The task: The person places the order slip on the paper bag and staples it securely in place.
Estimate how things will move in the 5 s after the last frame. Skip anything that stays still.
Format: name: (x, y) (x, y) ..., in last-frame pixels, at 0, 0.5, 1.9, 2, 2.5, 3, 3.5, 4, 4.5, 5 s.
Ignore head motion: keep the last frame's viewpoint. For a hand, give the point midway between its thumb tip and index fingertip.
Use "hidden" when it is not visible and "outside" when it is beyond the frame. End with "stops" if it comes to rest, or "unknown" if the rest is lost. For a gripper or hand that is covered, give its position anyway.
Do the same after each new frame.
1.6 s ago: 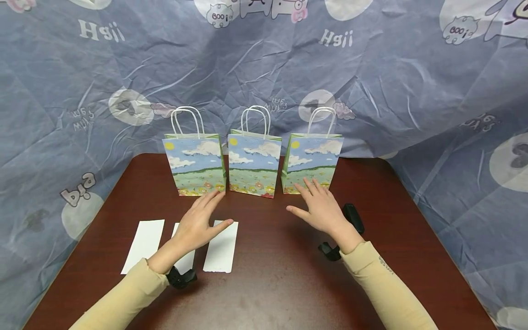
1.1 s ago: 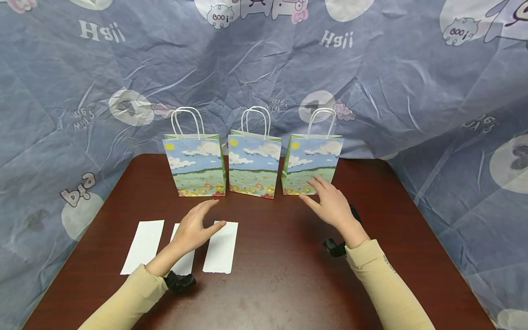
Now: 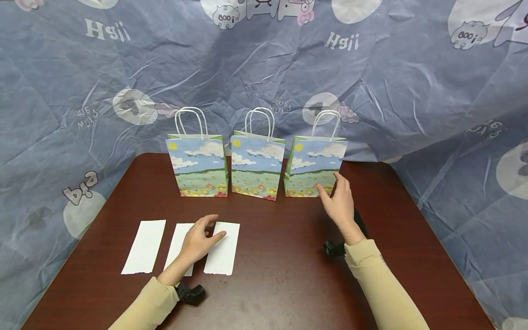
landscape-print paper bag: (315, 167) (315, 167) (315, 167) (315, 167) (317, 173) (321, 182) (316, 188) (308, 194) (301, 194) (296, 194)
white order slip: (222, 248) (222, 248) (223, 248) (223, 248) (222, 249) (230, 248) (242, 236) (254, 221) (264, 214) (269, 212)
left hand: (227, 224) (229, 228) (230, 230) (230, 230) (228, 225) (241, 222) (249, 217) (257, 212) (267, 205) (271, 200)
right hand: (332, 179) (334, 177) (344, 169) (344, 170) (347, 175) (353, 183) (349, 189) (341, 195) (333, 194) (328, 193)

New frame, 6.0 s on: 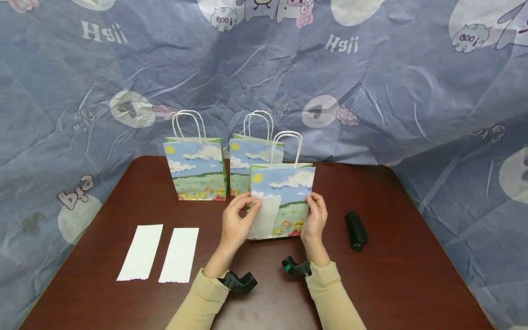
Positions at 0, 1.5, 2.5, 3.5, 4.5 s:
landscape-print paper bag: (280, 202) (268, 215) (264, 218) (263, 219) (260, 223)
left hand: (266, 202) (259, 197) (256, 200) (249, 192) (254, 198)
right hand: (315, 195) (300, 194) (287, 200) stops

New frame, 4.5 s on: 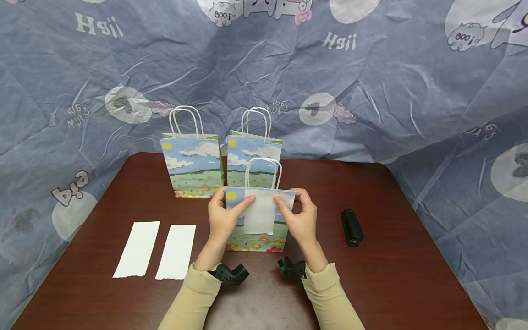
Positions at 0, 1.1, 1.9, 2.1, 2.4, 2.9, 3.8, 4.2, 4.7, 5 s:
right hand: (287, 197) (286, 200) (316, 190) (321, 190) (329, 192) (346, 198) (361, 209) stops

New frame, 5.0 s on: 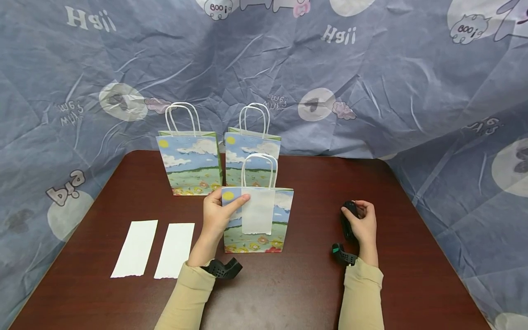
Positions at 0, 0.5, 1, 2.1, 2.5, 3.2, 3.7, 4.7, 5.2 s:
black stapler: (351, 219) (350, 215) (350, 211) (346, 200) (340, 198) (330, 198) (312, 196) (281, 178) (273, 173)
right hand: (357, 205) (357, 201) (357, 199) (342, 186) (339, 184) (327, 185) (310, 187) (280, 167) (273, 162)

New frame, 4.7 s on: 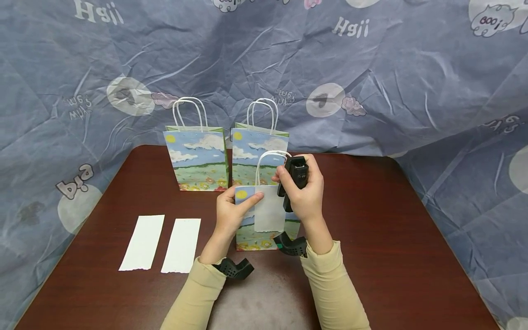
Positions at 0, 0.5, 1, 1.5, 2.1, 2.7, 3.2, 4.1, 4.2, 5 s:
black stapler: (295, 179) (286, 173) (281, 169) (277, 171) (277, 170) (275, 172) (275, 174) (274, 179) stops
right hand: (289, 165) (282, 160) (276, 155) (273, 157) (272, 158) (271, 159) (271, 162) (288, 164) (296, 167) (286, 195)

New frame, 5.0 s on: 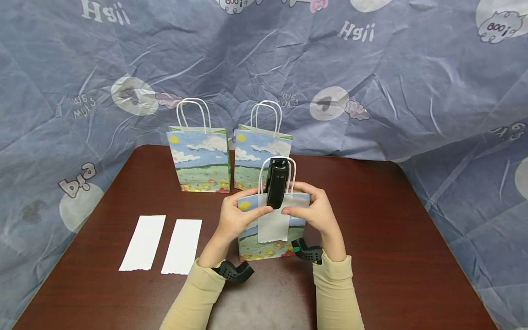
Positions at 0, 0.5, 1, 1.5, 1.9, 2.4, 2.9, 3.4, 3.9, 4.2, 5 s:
landscape-print paper bag: (272, 226) (272, 228) (269, 227) (265, 228) (266, 227) (266, 226) (267, 226) (268, 226) (272, 225) (275, 222) (285, 213)
white order slip: (273, 219) (273, 221) (270, 221) (267, 220) (267, 220) (267, 220) (268, 220) (269, 219) (273, 215) (277, 213) (289, 203)
black stapler: (278, 182) (277, 185) (275, 182) (271, 180) (272, 184) (272, 185) (276, 189) (284, 184) (305, 177) (312, 176) (329, 181)
right hand: (288, 198) (287, 203) (284, 201) (281, 200) (281, 200) (283, 199) (282, 200) (286, 193) (299, 183) (308, 185) (343, 188)

